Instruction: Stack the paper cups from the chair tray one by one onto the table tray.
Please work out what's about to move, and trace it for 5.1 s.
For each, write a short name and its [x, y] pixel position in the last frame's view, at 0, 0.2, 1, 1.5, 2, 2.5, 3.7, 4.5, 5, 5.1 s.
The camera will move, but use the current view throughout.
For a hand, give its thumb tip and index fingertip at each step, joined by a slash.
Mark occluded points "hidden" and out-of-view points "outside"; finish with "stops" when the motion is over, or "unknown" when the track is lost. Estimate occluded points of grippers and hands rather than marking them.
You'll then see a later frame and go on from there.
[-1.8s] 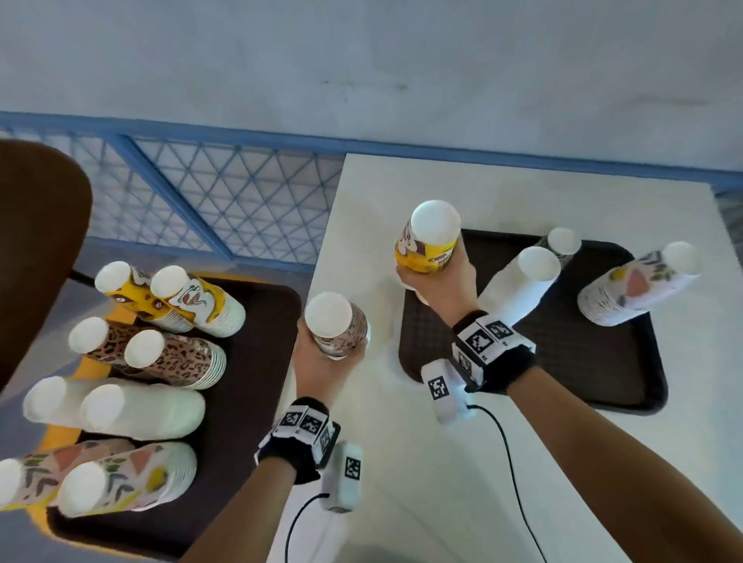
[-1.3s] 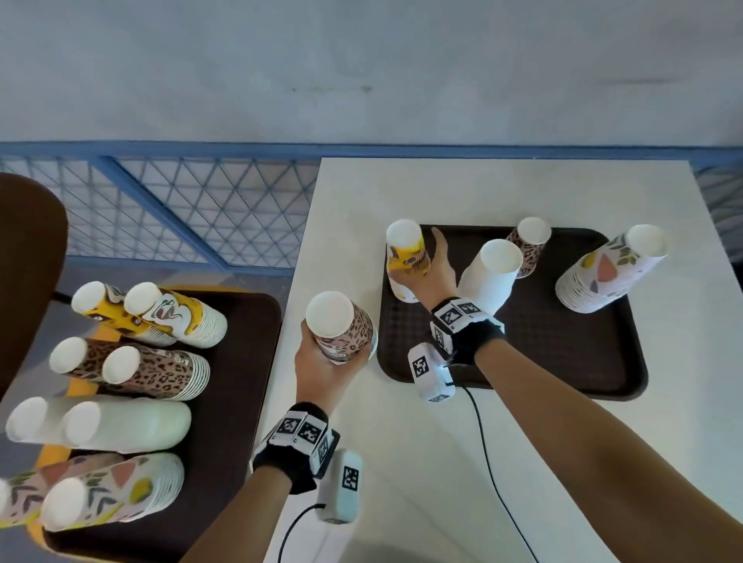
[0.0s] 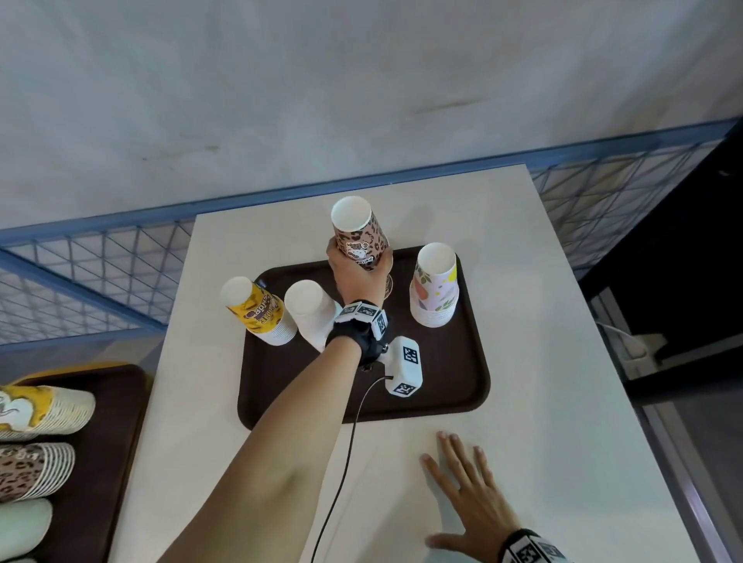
leopard print cup stack: [360, 234] [364, 258] hidden hidden hidden hidden [361, 265] stops
white cup stack: [21, 526] [21, 526] [21, 526] [21, 526] [18, 518] [69, 505] [120, 446] [296, 251] [302, 290] [302, 290]
pink floral cup stack: outside outside outside outside outside outside [39, 526] [218, 435] [291, 391] [332, 374]
left hand: [390, 251]/[340, 239] [393, 275]/[335, 260] outside outside outside outside [46, 554]/outside [239, 476]/[205, 425] [319, 430]/[284, 381] [357, 416]/[328, 358]
right hand: [424, 553]/[426, 465] [421, 550]/[424, 454] [116, 502]/[114, 471] outside outside outside/[4, 508] [53, 525]/[84, 441] [252, 293]/[300, 242] [375, 404]/[372, 377] [405, 480]/[404, 450]

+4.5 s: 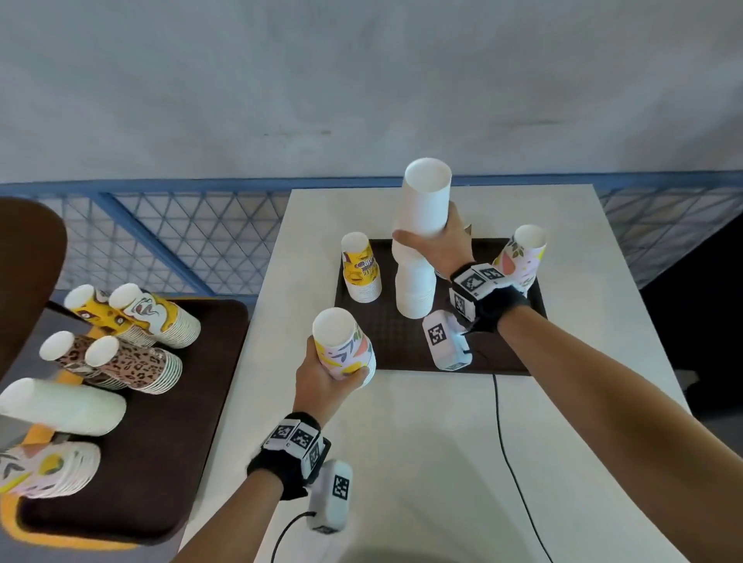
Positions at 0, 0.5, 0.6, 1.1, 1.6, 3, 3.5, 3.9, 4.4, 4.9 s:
white cup stack: [423, 211] [416, 243] stops
pink floral cup stack: [344, 346] [402, 323] [440, 312] [536, 209] [530, 236] stops
yellow cartoon cup stack: [156, 316] [156, 316] [156, 316] [156, 316] [156, 316] [179, 355] [192, 363] [197, 357] [348, 334] [518, 353]
leopard print cup stack: [135, 364] [135, 364] [135, 364] [135, 364] [135, 364] [134, 421] [165, 422] [163, 424] [266, 346] [474, 275]
left hand: [370, 371]/[337, 335] [429, 353]/[401, 312] [469, 340]/[438, 300] [566, 240]/[520, 210] [390, 350]/[387, 342] [140, 425]/[89, 380] [182, 424]/[141, 412] [180, 427]/[140, 413] [289, 365]/[262, 337] [503, 300]/[463, 263]
right hand: [396, 233]/[432, 203] [467, 347]/[464, 327] [484, 415]/[482, 394] [508, 477]/[494, 404] [415, 373]/[411, 365] [147, 374]/[164, 337] [168, 391]/[187, 349] [168, 387]/[190, 346] [325, 363]/[341, 325] [491, 375]/[510, 346]

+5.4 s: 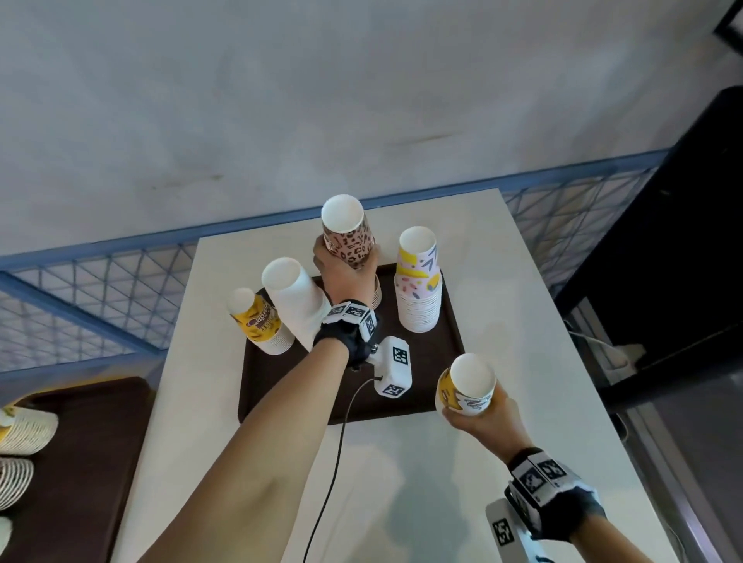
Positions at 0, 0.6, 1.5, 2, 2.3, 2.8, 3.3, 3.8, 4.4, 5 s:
yellow cartoon cup stack: [467, 385] [469, 372] [237, 254] [263, 279] [239, 296] [242, 302] stops
leopard print cup stack: [347, 232] [344, 256] stops
white cup stack: outside outside outside outside outside outside outside [65, 494] [81, 488] [142, 448]
pink floral cup stack: outside outside outside outside outside outside outside [5, 562] [33, 542] [50, 493]
left hand: [376, 247]/[325, 236] [377, 320]/[347, 298] outside/[205, 484] outside/[217, 484] [194, 536]/[193, 480] outside outside outside [18, 550]/outside [49, 518]/[7, 494]
right hand: [438, 408]/[458, 375] [441, 399]/[457, 367] [170, 302]/[205, 265] [198, 314]/[251, 271] [159, 338]/[196, 281] outside outside outside/[9, 488] [11, 548]/[37, 480] [77, 507]/[100, 438]

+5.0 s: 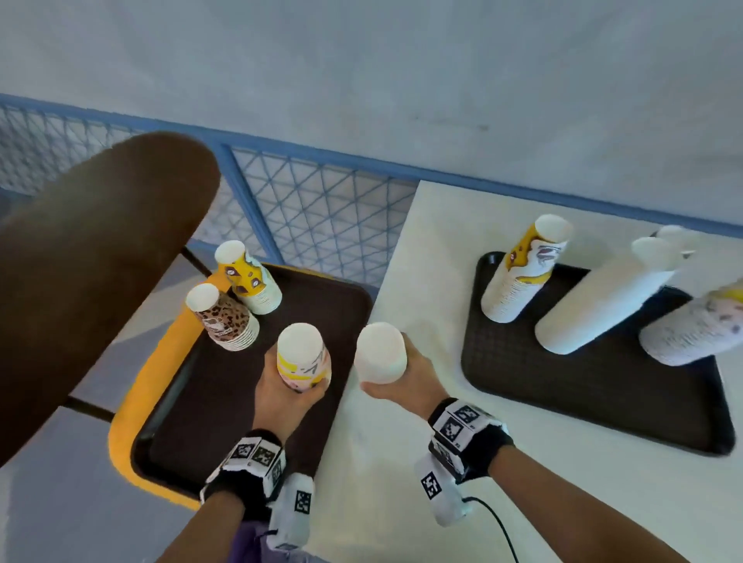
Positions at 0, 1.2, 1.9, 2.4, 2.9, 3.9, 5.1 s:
white cup stack: [381, 354] outside outside [742, 187] [664, 243] hidden hidden
pink floral cup stack: [303, 358] outside outside outside stops
yellow cartoon cup stack: [247, 276] [247, 276] [247, 276] [247, 276] [247, 276] [247, 276] [262, 297]
leopard print cup stack: [223, 317] [223, 317] [223, 317] [223, 317] [223, 317] [226, 313] [243, 339]
left hand: [332, 382]/[293, 344] outside [556, 485]/[543, 455] [469, 513]/[483, 438] [475, 496]/[484, 437] [222, 301]/[186, 277] [241, 325]/[213, 297]
right hand: [365, 385]/[382, 332] outside outside [691, 210]/[717, 177] [629, 248]/[681, 221] [267, 260]/[279, 222] [239, 295]/[242, 255]

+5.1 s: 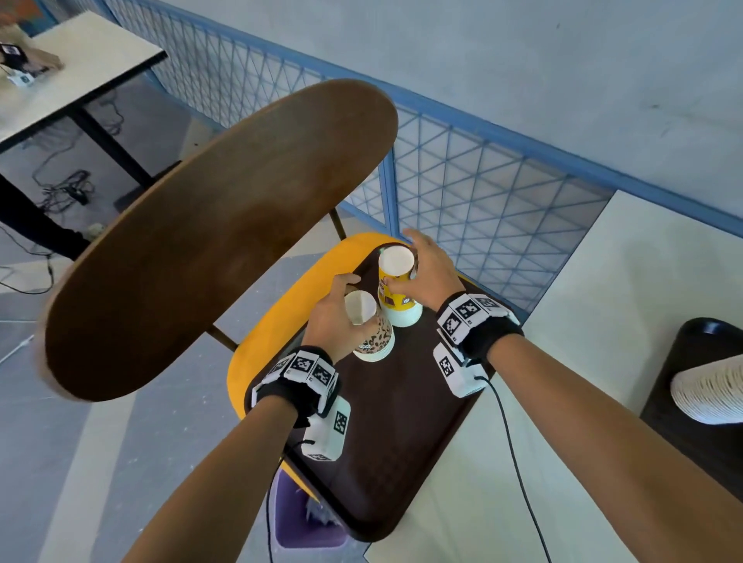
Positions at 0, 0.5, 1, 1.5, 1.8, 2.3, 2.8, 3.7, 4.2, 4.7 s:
yellow cartoon cup stack: [398, 284] [416, 325] [416, 333] [550, 357] outside outside outside outside outside outside
leopard print cup stack: [369, 325] [366, 333] [367, 335] [476, 346] [714, 466] outside outside outside stops
left hand: [379, 317]/[358, 276] [391, 342]/[362, 314] [391, 354]/[356, 322] [488, 376]/[454, 318] [718, 513]/[659, 409] outside outside outside outside/[546, 487] [495, 562]/[548, 488]
right hand: [384, 282]/[397, 238] [396, 338]/[417, 305] [398, 355]/[421, 316] [529, 394]/[557, 352] outside outside outside outside outside outside

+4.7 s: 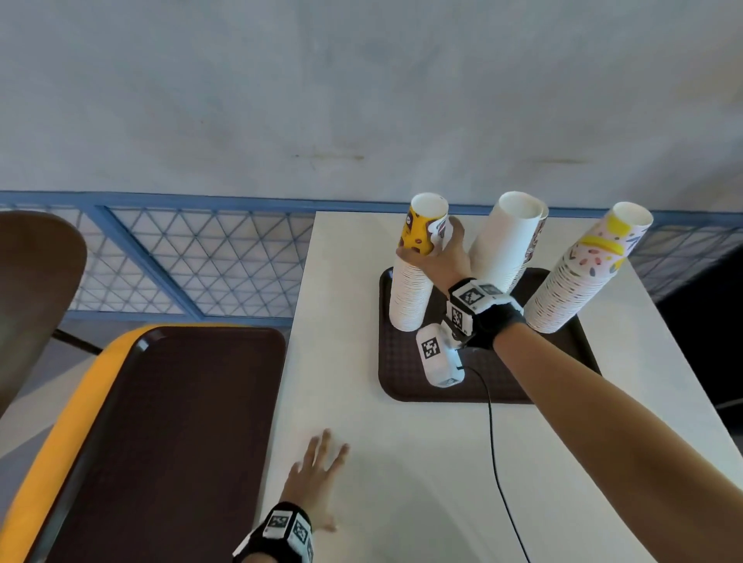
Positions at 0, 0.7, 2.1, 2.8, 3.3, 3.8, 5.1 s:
tall leopard print cup stack: [534, 244] [534, 244] [554, 297] [493, 346] [469, 334] [447, 335] [408, 339]
tall pink floral cup stack: [586, 269] [586, 269] [594, 289] [565, 331] [549, 331] [541, 337] [469, 335]
left hand: [337, 524]/[348, 439] [490, 354]/[486, 327] [571, 257]/[570, 239] [513, 314]/[521, 293] [481, 349]/[451, 276] [473, 383]/[437, 331] [399, 374]/[384, 330]
right hand: [399, 248]/[450, 220] [555, 323]/[581, 315] [598, 284]/[618, 255] [561, 330]/[576, 299] [542, 362]/[568, 315] [521, 381]/[539, 350] [483, 381]/[493, 339]

